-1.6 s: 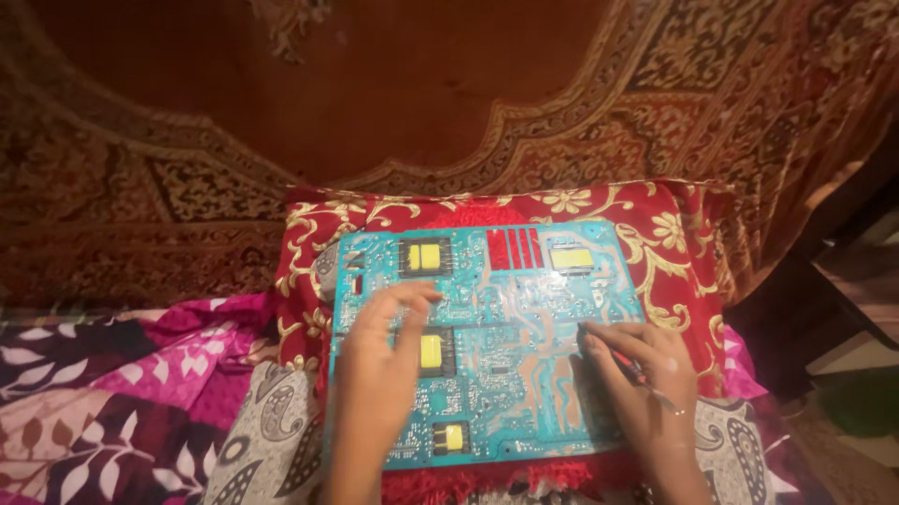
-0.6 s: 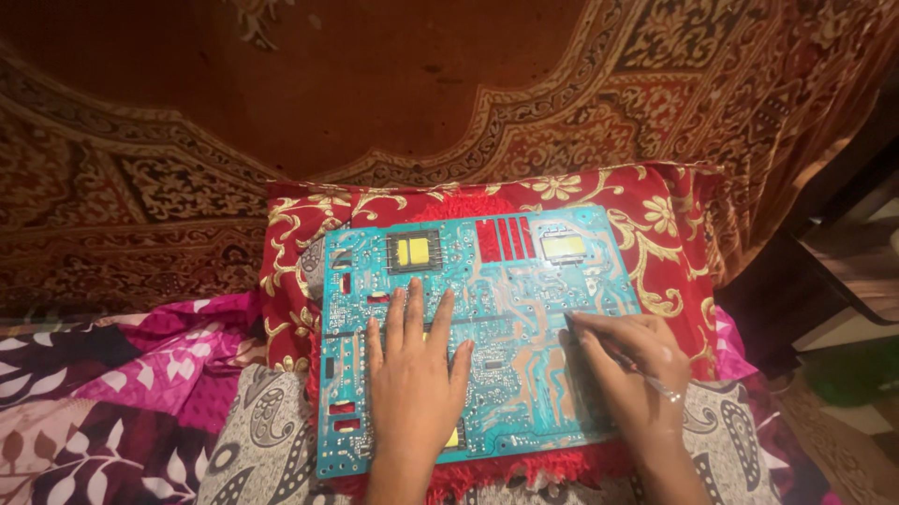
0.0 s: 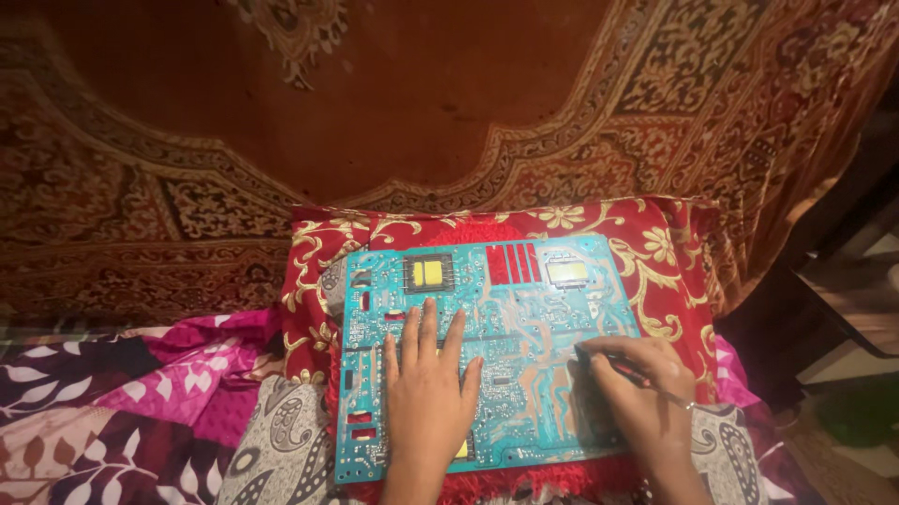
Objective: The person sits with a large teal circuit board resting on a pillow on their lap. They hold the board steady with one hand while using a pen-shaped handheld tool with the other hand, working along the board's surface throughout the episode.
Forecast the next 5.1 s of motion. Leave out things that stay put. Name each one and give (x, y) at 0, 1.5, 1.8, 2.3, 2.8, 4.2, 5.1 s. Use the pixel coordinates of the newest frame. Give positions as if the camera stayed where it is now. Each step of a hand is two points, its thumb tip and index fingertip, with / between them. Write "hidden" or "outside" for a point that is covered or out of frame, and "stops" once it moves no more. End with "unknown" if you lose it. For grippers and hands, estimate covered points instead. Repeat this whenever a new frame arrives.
red and black pen-shaped tool: (634, 375) (583, 349) (579, 355) (554, 362) (535, 347) (533, 342) (524, 342)
left hand: (477, 361)/(457, 308) (447, 340)/(429, 295) (445, 346)/(427, 304) (423, 356)/(405, 315) (413, 336)/(397, 298) (425, 336)/(410, 299) (420, 332)/(406, 295)
right hand: (595, 358)/(592, 341) (551, 338)/(550, 330) (550, 343)/(547, 331) (524, 352)/(522, 340) (508, 337)/(504, 331) (504, 333)/(503, 328) (497, 331)/(496, 320)

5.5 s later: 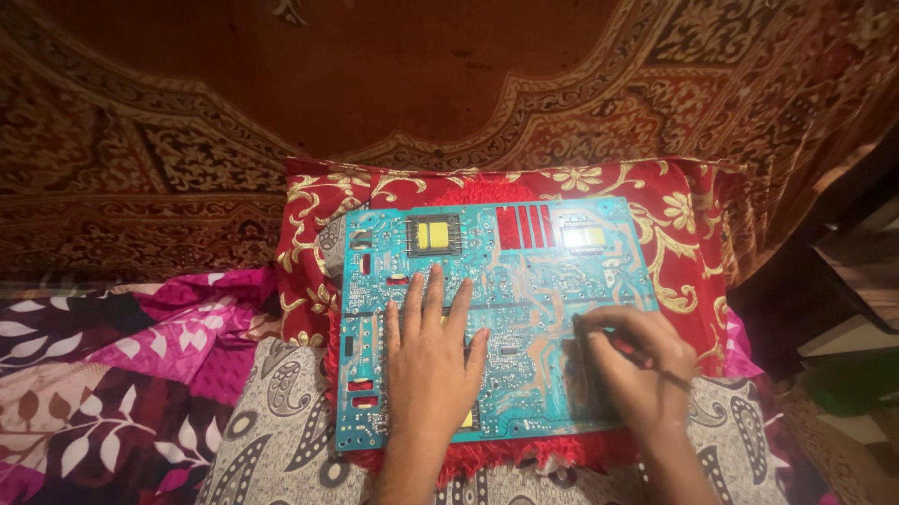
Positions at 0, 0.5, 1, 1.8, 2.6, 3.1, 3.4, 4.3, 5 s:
red and black pen-shaped tool: (634, 353) (625, 356) (665, 359) (645, 349) (654, 353) (646, 353) (649, 352) (650, 350) (654, 347)
right hand: (596, 332)/(594, 318) (589, 333)/(587, 318) (623, 337)/(621, 323) (607, 329)/(605, 313) (608, 337)/(599, 327) (603, 335)/(598, 325) (605, 336)/(599, 329) (607, 331)/(605, 319) (610, 329)/(609, 311)

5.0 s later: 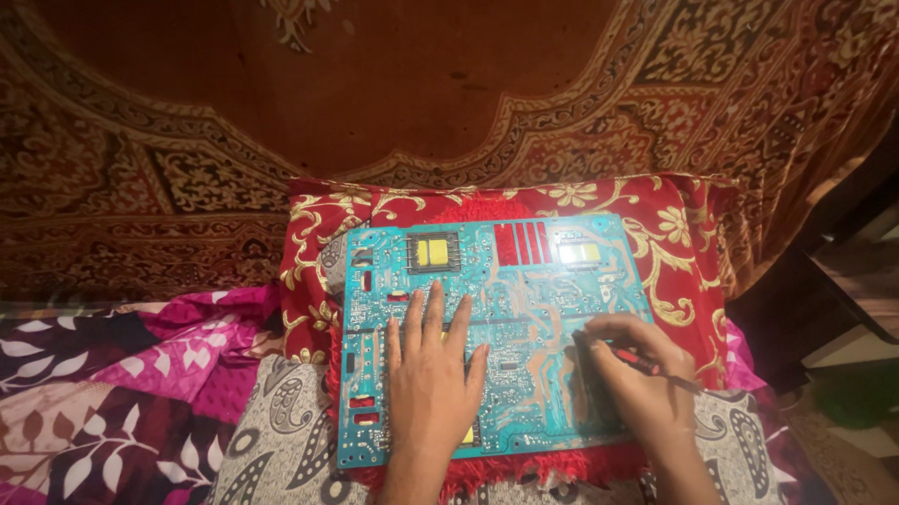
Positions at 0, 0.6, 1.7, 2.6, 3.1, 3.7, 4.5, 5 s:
red and black pen-shaped tool: (636, 362) (637, 363) (648, 372) (625, 370) (625, 367) (606, 370) stops
right hand: (593, 345)/(592, 327) (597, 343)/(593, 326) (602, 351)/(599, 343) (582, 350)/(578, 341) (585, 348)/(585, 333) (575, 353)/(574, 332) stops

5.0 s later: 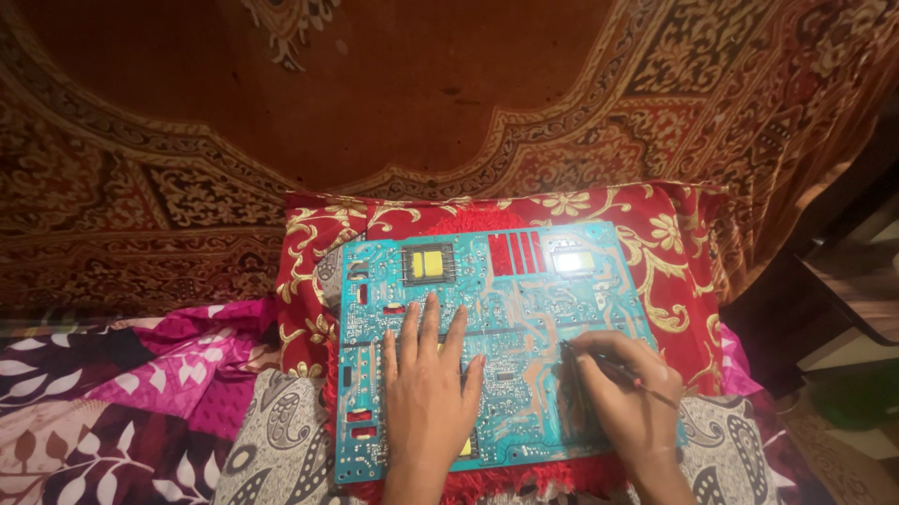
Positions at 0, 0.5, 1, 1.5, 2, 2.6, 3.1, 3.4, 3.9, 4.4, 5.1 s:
red and black pen-shaped tool: (621, 375) (623, 373) (631, 370) (652, 364) (635, 374) (638, 375) (629, 375) stops
right hand: (586, 356)/(582, 339) (587, 355)/(584, 339) (596, 354)/(594, 339) (613, 346)/(611, 330) (598, 358)/(595, 340) (588, 360)/(587, 339) (584, 356)/(581, 339) (583, 355)/(581, 339) (586, 352)/(584, 335) stops

